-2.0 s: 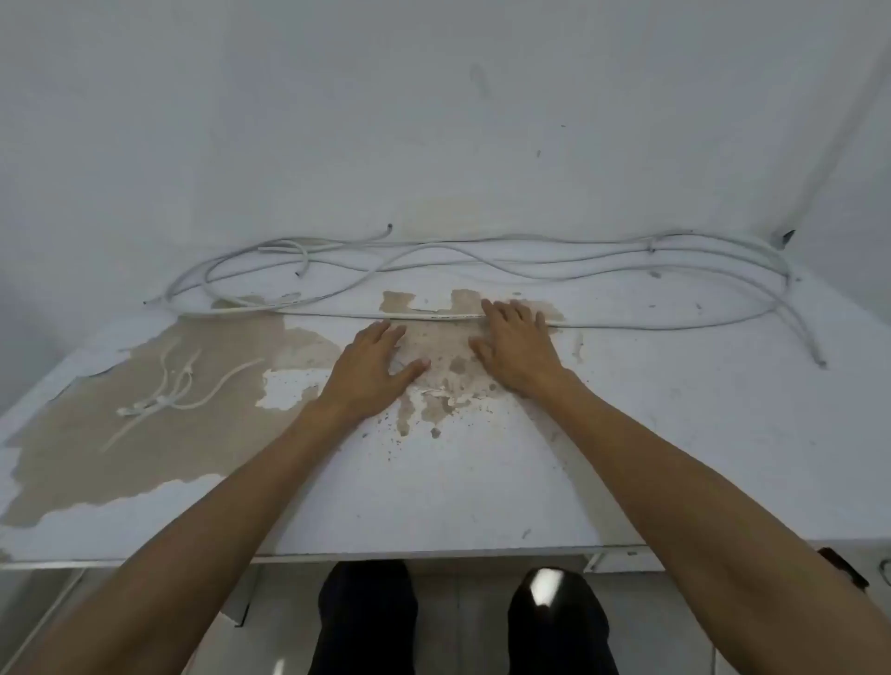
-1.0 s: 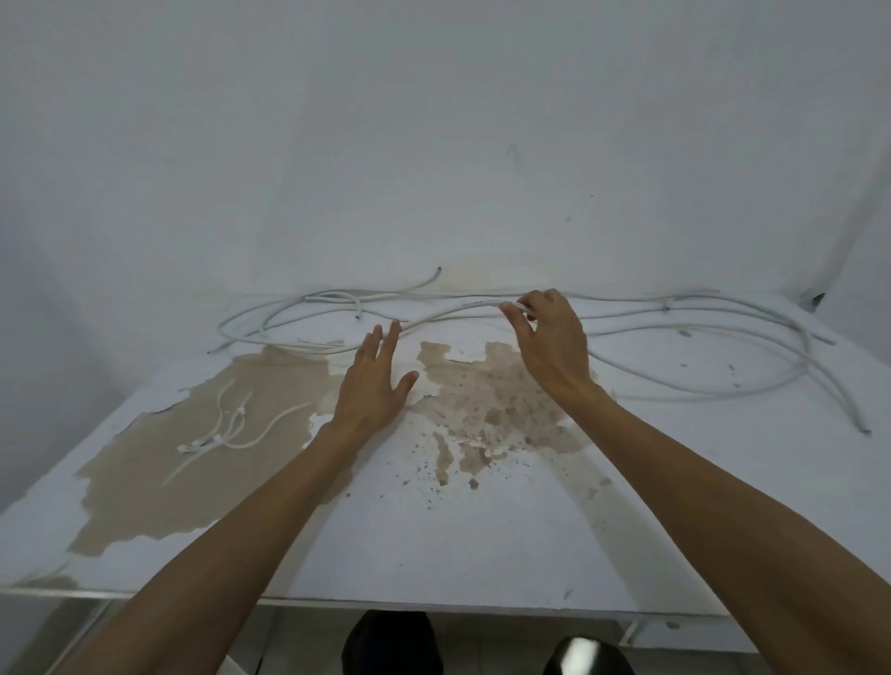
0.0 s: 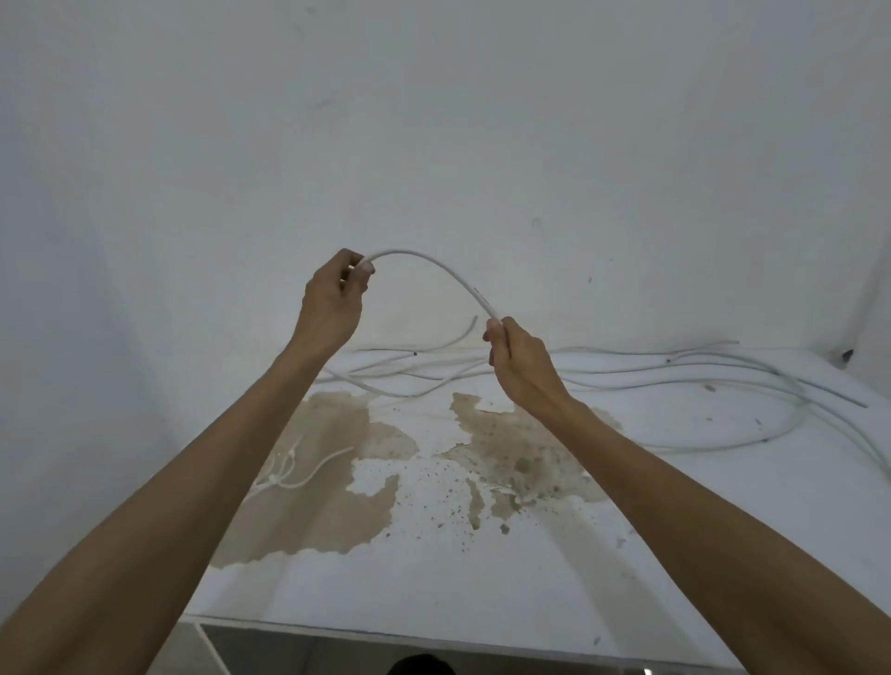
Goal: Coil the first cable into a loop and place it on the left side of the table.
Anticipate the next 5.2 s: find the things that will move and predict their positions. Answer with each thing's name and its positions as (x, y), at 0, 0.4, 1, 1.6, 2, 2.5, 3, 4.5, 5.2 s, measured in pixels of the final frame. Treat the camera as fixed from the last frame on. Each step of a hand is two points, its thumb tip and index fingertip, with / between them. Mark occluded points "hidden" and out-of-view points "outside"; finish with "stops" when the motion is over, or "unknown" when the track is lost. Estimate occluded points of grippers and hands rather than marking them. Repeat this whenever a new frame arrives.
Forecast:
long white cable: (466, 284) (481, 208) (542, 196) (617, 248) (488, 244) (437, 279) (433, 265) (493, 304) (419, 408)
left hand: (365, 259)/(370, 276) (371, 208)/(381, 230) (402, 305)/(400, 322) (421, 266)/(419, 289) (371, 305)/(370, 333) (344, 237)/(348, 261) (337, 220)/(350, 239) (427, 361)/(438, 375) (397, 358)/(409, 350)
right hand: (495, 318)/(490, 345) (474, 262)/(495, 259) (564, 198)/(556, 228) (493, 269)/(506, 249) (528, 240)/(539, 265) (493, 315)/(499, 341) (470, 318)/(476, 343) (512, 311)/(508, 326) (433, 428)/(425, 417)

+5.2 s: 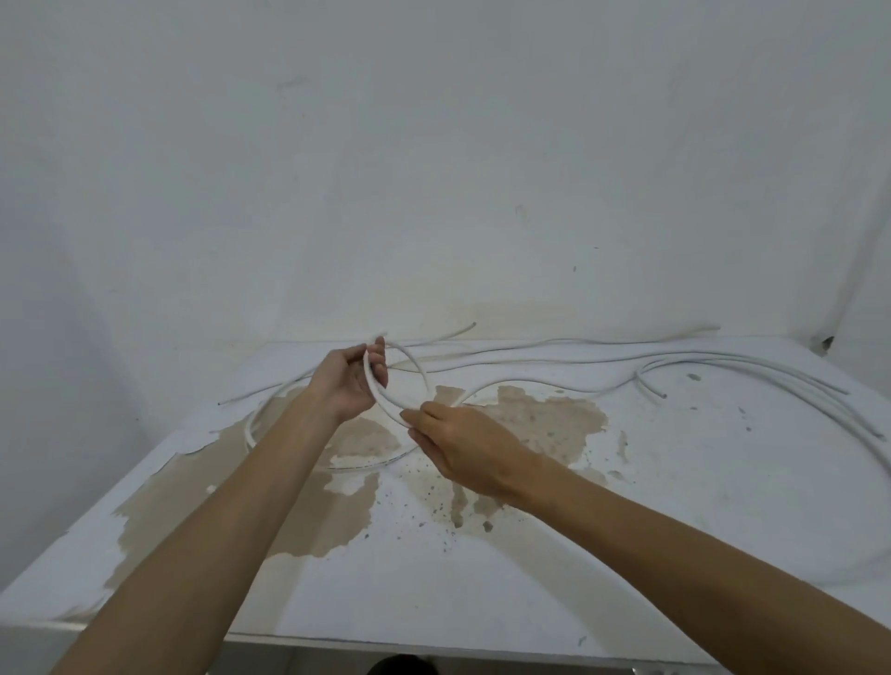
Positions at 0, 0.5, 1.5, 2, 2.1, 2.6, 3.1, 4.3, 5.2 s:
long white cable: (397, 404) (402, 404) (444, 387) (433, 424) (430, 425) (376, 382) (429, 424) (384, 399) (391, 401)
left hand: (375, 350)/(387, 342) (346, 322)/(350, 320) (410, 370)/(413, 389) (400, 386)/(403, 406) (390, 383)/(394, 401) (280, 329)/(303, 317) (389, 370)/(401, 386) (370, 368)/(393, 365) (362, 335)/(359, 345)
right hand: (412, 425)/(404, 412) (451, 419)/(470, 436) (486, 363)/(476, 358) (468, 381)/(456, 393) (482, 380)/(469, 398) (510, 392)/(502, 405) (514, 367)/(499, 369) (403, 409)/(409, 428) (456, 419)/(494, 438)

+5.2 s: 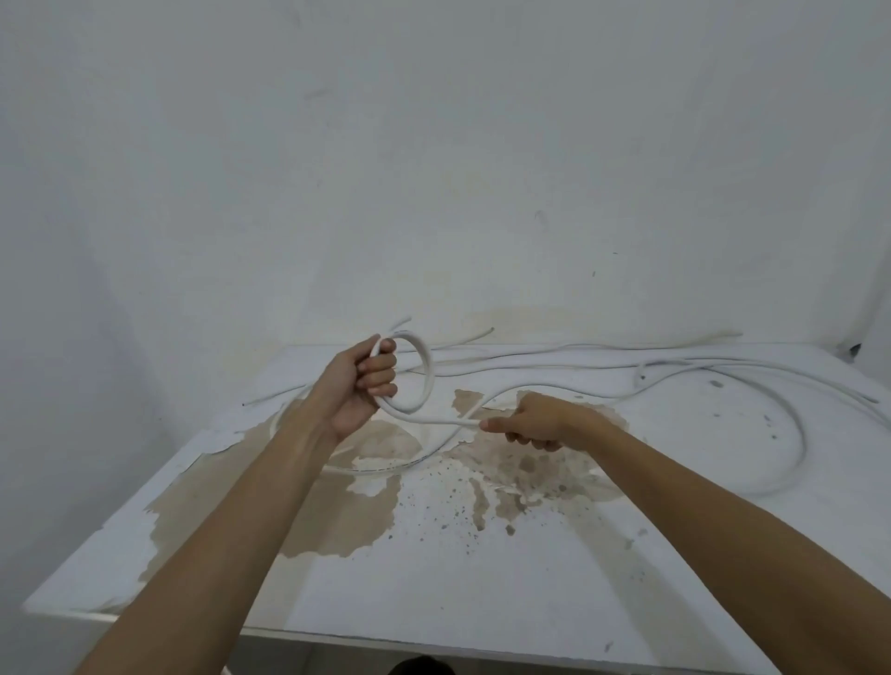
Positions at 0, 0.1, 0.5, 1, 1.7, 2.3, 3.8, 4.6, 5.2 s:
long white cable: (415, 404) (425, 409) (450, 405) (350, 351) (417, 376) (408, 375) (462, 334) (439, 371) (462, 357)
left hand: (387, 339)/(386, 349) (397, 349)/(396, 362) (445, 381)/(438, 420) (334, 304)/(344, 332) (409, 364)/(422, 394) (391, 343)/(416, 347) (446, 288)/(430, 340) (426, 325)/(403, 370) (451, 328)/(439, 378)
right hand: (478, 423)/(516, 442) (482, 417)/(517, 430) (484, 397)/(494, 411) (518, 436)/(532, 458) (468, 356)/(450, 363) (430, 375)/(412, 353) (537, 259)/(530, 247) (526, 327)/(539, 331) (497, 292)/(487, 314)

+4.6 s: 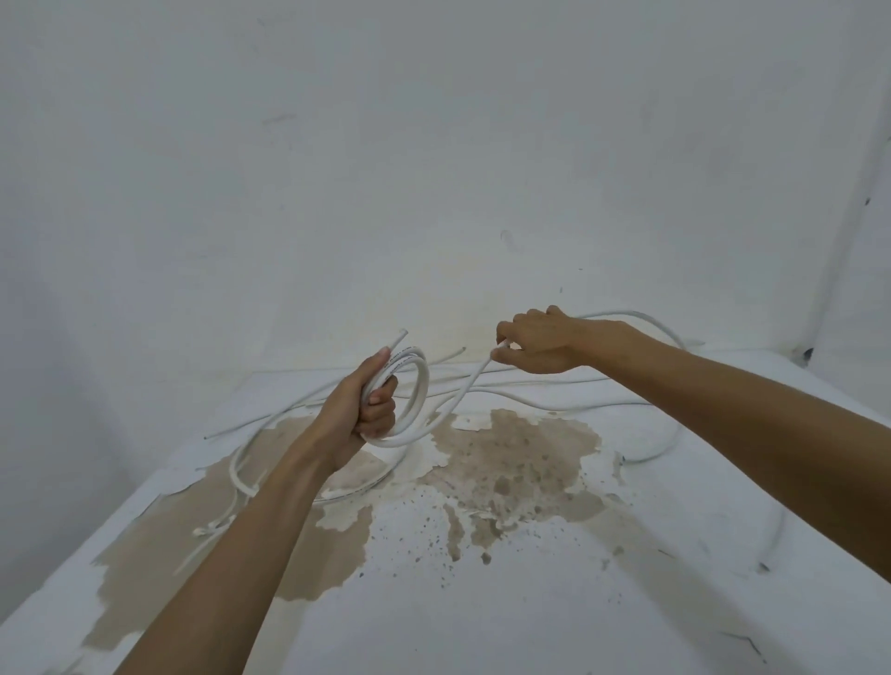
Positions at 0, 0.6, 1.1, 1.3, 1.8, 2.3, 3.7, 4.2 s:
long white cable: (406, 397) (429, 382) (427, 401) (420, 408) (394, 401) (378, 391) (462, 489) (457, 496)
left hand: (391, 351)/(368, 399) (416, 353)/(405, 406) (420, 367)/(440, 407) (417, 374)/(450, 392) (368, 355)/(386, 372) (344, 347)/(339, 373) (456, 435)/(439, 468) (456, 440)/(453, 471)
right hand: (493, 348)/(507, 351) (463, 314)/(453, 337) (431, 367)/(420, 383) (426, 382)/(419, 372) (423, 463)/(416, 420) (474, 486)/(486, 487) (477, 363)/(453, 341) (421, 376)/(419, 396)

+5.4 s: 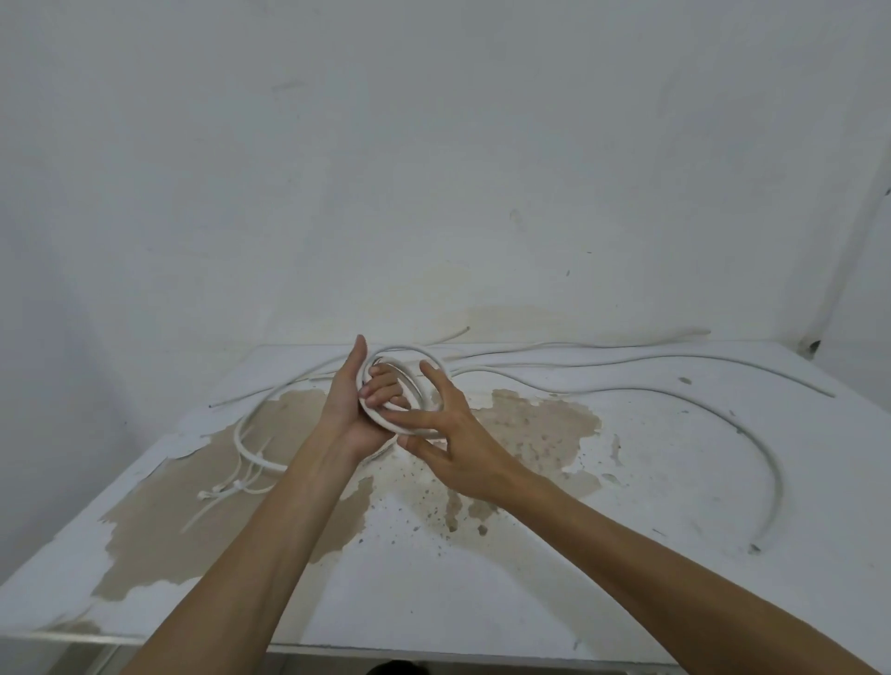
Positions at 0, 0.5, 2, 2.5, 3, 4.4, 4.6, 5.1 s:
long white cable: (401, 388) (397, 382) (423, 419) (419, 425) (420, 445) (417, 454) (391, 456) (295, 477)
left hand: (365, 339)/(371, 379) (360, 338)/(359, 386) (405, 370)/(398, 403) (400, 379)/(398, 406) (409, 379)/(405, 414) (373, 411)/(408, 444) (347, 422)/(374, 449) (238, 448)/(278, 467)
right hand: (397, 434)/(379, 404) (432, 375)/(495, 354) (456, 407)/(450, 398) (439, 428)/(432, 424) (434, 385)/(421, 400) (453, 415)/(445, 432) (431, 420)/(419, 437) (320, 403)/(329, 448)

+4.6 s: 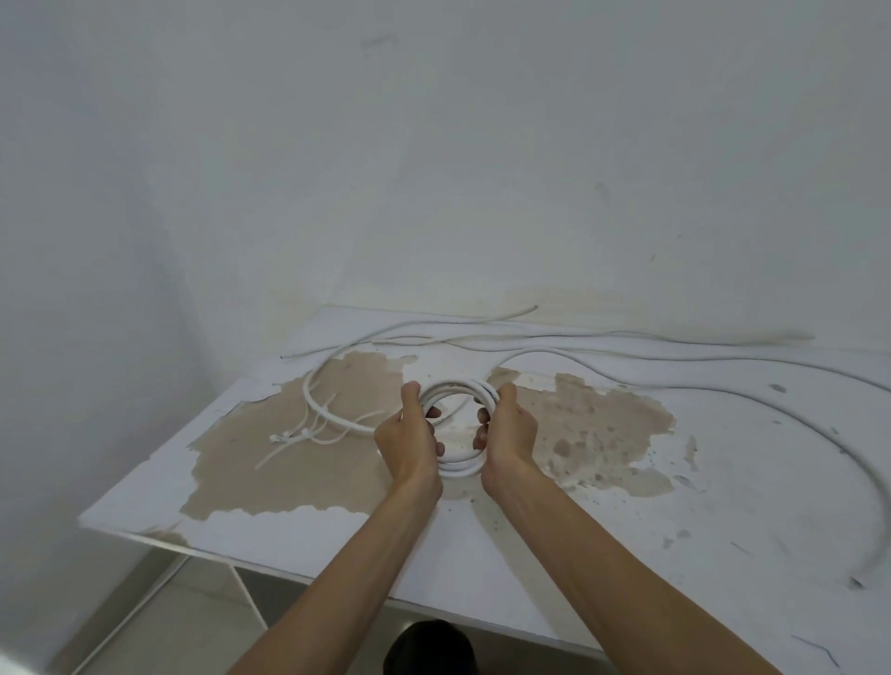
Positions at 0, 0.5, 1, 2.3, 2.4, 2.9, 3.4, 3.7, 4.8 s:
long white cable: (457, 426) (364, 433) (244, 436) (387, 406) (412, 405) (459, 395) (475, 425) (482, 447) (455, 445)
white zip tie: hidden hidden (318, 421) (430, 425) (446, 406) (467, 420) (465, 389) (475, 396) (438, 385)
left hand: (417, 386)/(441, 417) (314, 398)/(349, 421) (180, 408)/(208, 429) (329, 378)/(360, 398) (355, 378)/(388, 396) (408, 371)/(440, 389) (441, 371)/(455, 395) (461, 390)/(483, 415) (438, 391)/(451, 388)
right hand: (499, 396)/(486, 411) (392, 365)/(397, 410) (323, 407)/(328, 411) (419, 373)/(421, 393) (444, 385)/(447, 410) (480, 400)/(482, 423) (474, 372)/(468, 389) (478, 393)/(480, 415) (448, 386)/(454, 408)

